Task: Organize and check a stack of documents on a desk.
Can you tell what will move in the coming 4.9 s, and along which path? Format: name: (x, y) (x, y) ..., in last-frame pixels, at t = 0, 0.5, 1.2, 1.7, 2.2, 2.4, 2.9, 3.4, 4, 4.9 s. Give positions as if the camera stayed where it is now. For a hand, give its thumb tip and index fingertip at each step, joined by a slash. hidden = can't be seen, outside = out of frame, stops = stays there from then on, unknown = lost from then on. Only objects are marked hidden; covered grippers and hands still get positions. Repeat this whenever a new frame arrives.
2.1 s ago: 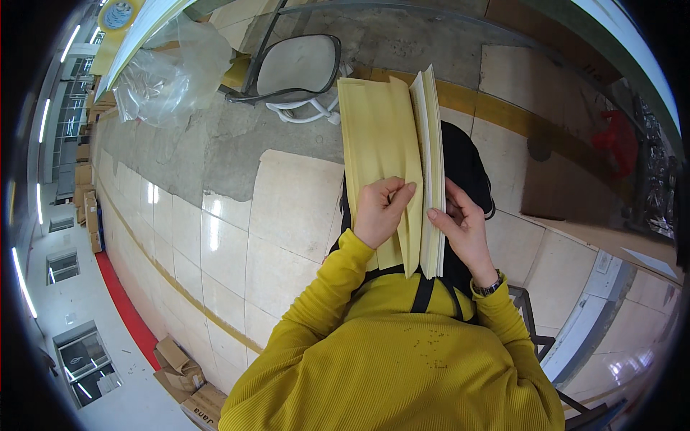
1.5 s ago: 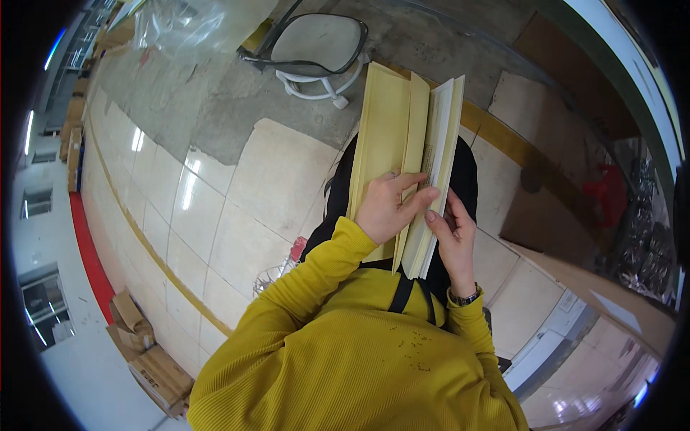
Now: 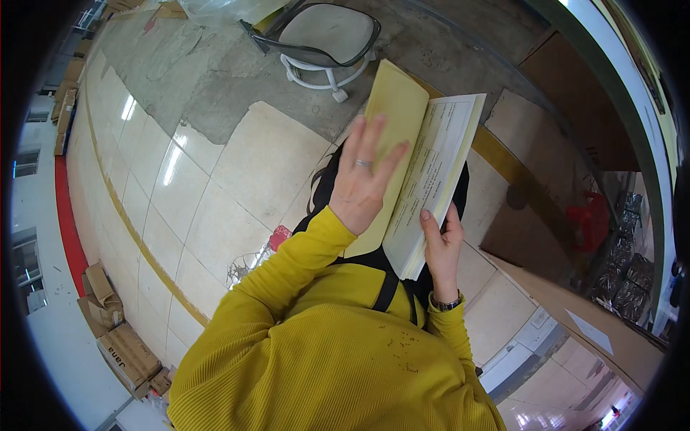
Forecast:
left hand: (387, 176)/(399, 150) (425, 201)/(417, 175) (414, 189)/(413, 174) (422, 200)/(420, 152) (416, 194)/(418, 175) (427, 202)/(418, 176) (415, 191)/(405, 189) (421, 188)/(415, 171) (420, 198)/(416, 184) (428, 199)/(418, 180)
right hand: (423, 213)/(435, 191) (409, 217)/(432, 187) stops

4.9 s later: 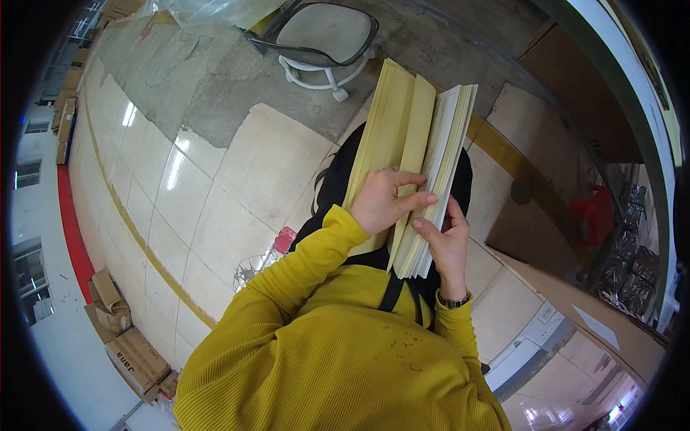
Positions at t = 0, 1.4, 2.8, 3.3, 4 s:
left hand: (432, 198)/(422, 179) (428, 198)/(420, 182) (428, 200)/(421, 176) (418, 186)/(404, 189) (411, 204)/(419, 181)

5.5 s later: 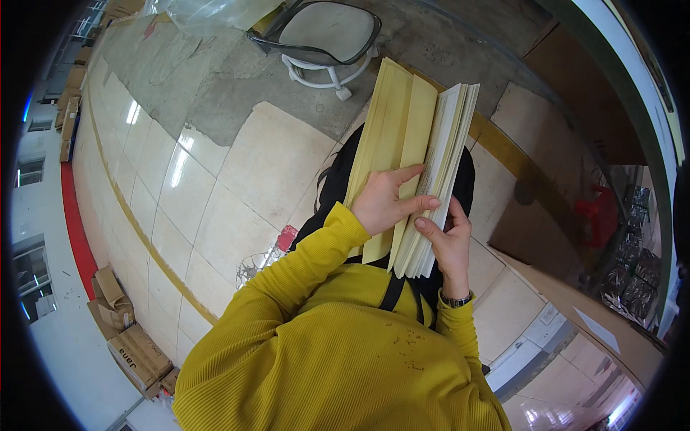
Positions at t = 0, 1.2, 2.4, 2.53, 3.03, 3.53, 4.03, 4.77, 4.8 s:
stack of yellow and white paper forms: (415, 162) (433, 166) (413, 158) (412, 159) (417, 152) (419, 164) stops
left hand: (437, 204)/(420, 168) (412, 194)/(426, 173) (434, 215)/(423, 159) (431, 215)/(421, 160) (432, 210)/(427, 157) (413, 191)/(411, 173) (438, 210)/(425, 172) stops
right hand: (415, 221)/(435, 187) (449, 227)/(459, 203) (409, 226)/(422, 203) (410, 228)/(424, 205) (418, 221)/(429, 199) (420, 220)/(432, 201) stops

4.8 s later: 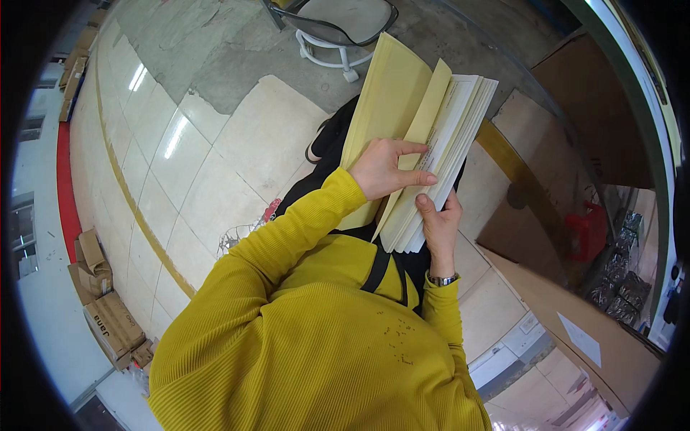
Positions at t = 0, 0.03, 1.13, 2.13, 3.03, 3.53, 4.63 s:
left hand: (434, 180)/(426, 146) (434, 180)/(424, 148) (430, 185)/(422, 149) (422, 162)/(407, 167) (431, 182)/(422, 152) (423, 174)/(414, 166) (427, 179)/(418, 158)

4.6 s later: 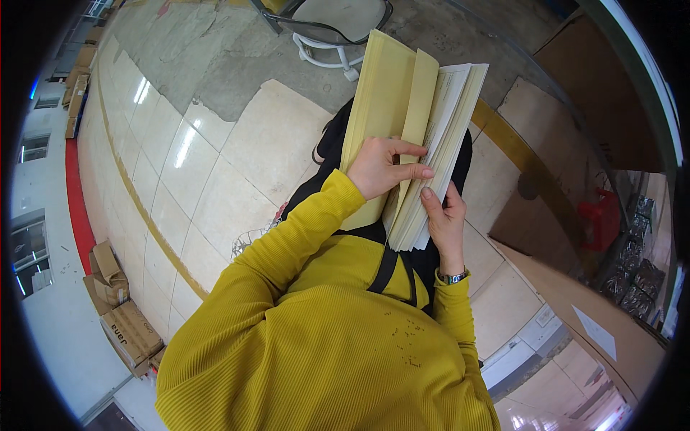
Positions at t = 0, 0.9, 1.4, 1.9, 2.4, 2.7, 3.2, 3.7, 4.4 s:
left hand: (429, 175)/(420, 154) (429, 172)/(422, 147) (422, 174)/(420, 153) (417, 160)/(409, 158) (412, 143)/(411, 137) (425, 162)/(417, 140) (414, 154)/(403, 156) (427, 162)/(421, 143) (433, 173)/(427, 149)

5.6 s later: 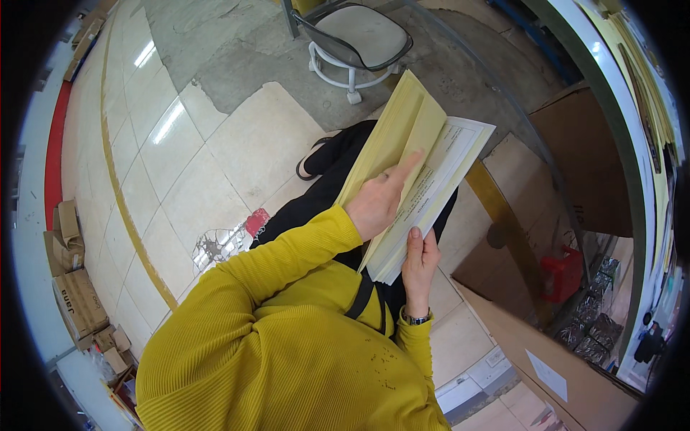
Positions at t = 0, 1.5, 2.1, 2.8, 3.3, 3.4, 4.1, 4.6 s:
stack of yellow and white paper forms: (415, 176) (390, 165) (395, 177) (415, 168) (411, 159) (408, 159) (405, 168) (404, 167)
left hand: (410, 189)/(415, 178) (352, 150)/(349, 151) (361, 158)/(348, 160) (428, 216)/(427, 167) (419, 208)/(420, 166) (416, 203)/(417, 172) (414, 203)/(411, 174) (409, 205)/(403, 187)
right hand: (417, 229)/(413, 218) (400, 206)/(423, 174) (443, 234)/(442, 220) (407, 230)/(420, 212) (392, 232)/(416, 204) (393, 231)/(417, 205) (393, 228)/(412, 208) (391, 228)/(411, 209)

